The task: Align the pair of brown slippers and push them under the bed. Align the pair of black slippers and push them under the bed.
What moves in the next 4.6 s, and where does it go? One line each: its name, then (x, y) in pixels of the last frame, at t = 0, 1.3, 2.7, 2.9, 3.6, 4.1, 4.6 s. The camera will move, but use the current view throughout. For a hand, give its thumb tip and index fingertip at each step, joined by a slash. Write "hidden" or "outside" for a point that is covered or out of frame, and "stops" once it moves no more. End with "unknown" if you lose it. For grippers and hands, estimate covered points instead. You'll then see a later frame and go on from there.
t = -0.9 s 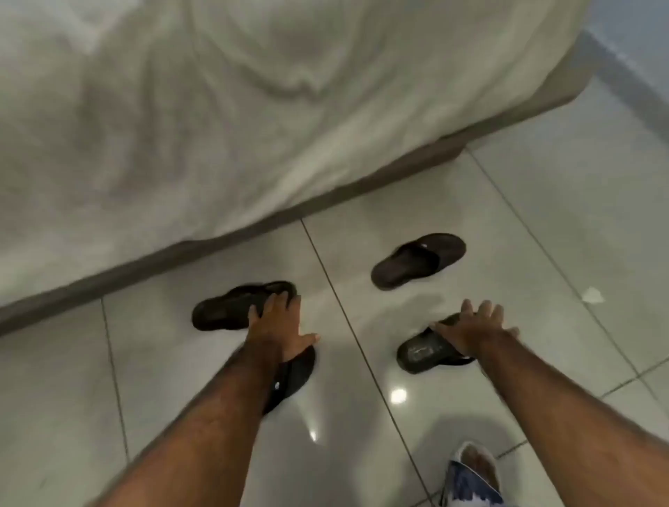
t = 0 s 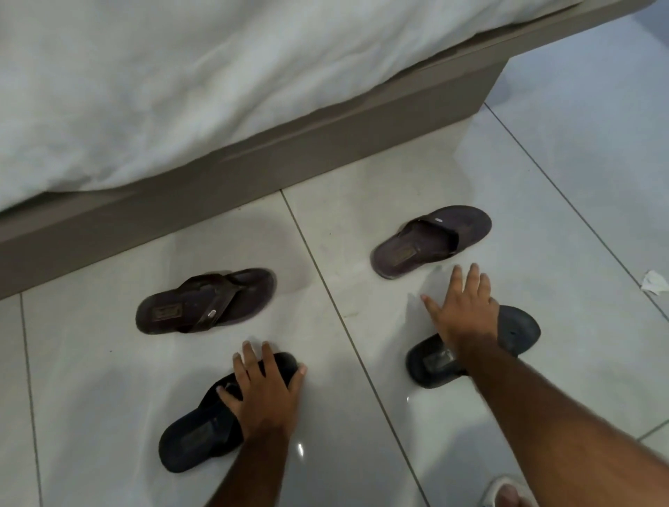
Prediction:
brown slipper: (207, 301) (297, 283) (367, 215) (368, 215) (376, 236) stops
brown slipper: (431, 240) (415, 235) (404, 196) (404, 198) (411, 214) (415, 219) (415, 219)
black slipper: (226, 413) (226, 413) (226, 413) (226, 413) (226, 413) (226, 413) (230, 427)
black slipper: (473, 346) (473, 346) (473, 346) (473, 346) (473, 346) (473, 346) (442, 355)
left hand: (304, 366)/(266, 348) (326, 302)/(302, 282) (388, 240)/(370, 203) (389, 240)/(371, 204) (398, 260)/(380, 222) (332, 310)/(295, 290) (300, 379)/(262, 366)
right hand: (427, 292)/(463, 265) (414, 259)/(421, 258) (408, 220)/(406, 199) (410, 221)/(406, 200) (409, 242)/(414, 219) (465, 314)/(486, 289) (418, 351)/(459, 337)

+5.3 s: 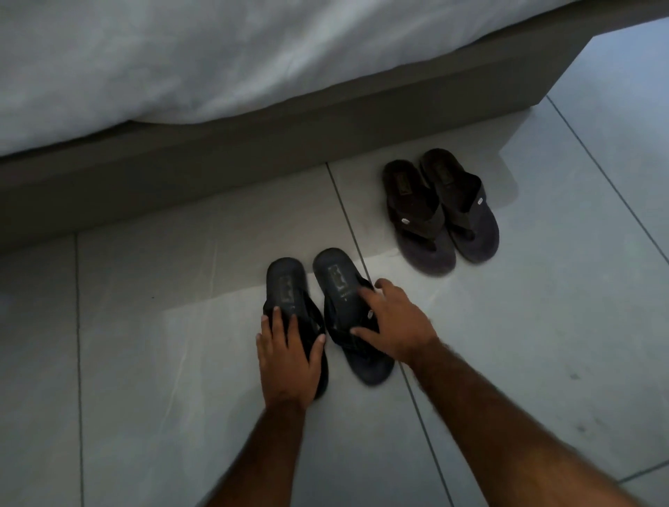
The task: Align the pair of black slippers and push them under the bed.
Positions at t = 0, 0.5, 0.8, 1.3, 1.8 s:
black slipper: (296, 326) (264, 264) (252, 239) (249, 242) (251, 265)
black slipper: (353, 316) (319, 253) (305, 231) (303, 233) (308, 252)
left hand: (319, 334)/(291, 315) (287, 269)/(267, 252) (276, 242)/(256, 226) (274, 245)/(256, 227) (279, 268)/(261, 249)
right hand: (353, 329)/(362, 289) (312, 270)/(318, 244) (303, 259)/(299, 228) (289, 253)/(297, 232) (296, 272)/(302, 251)

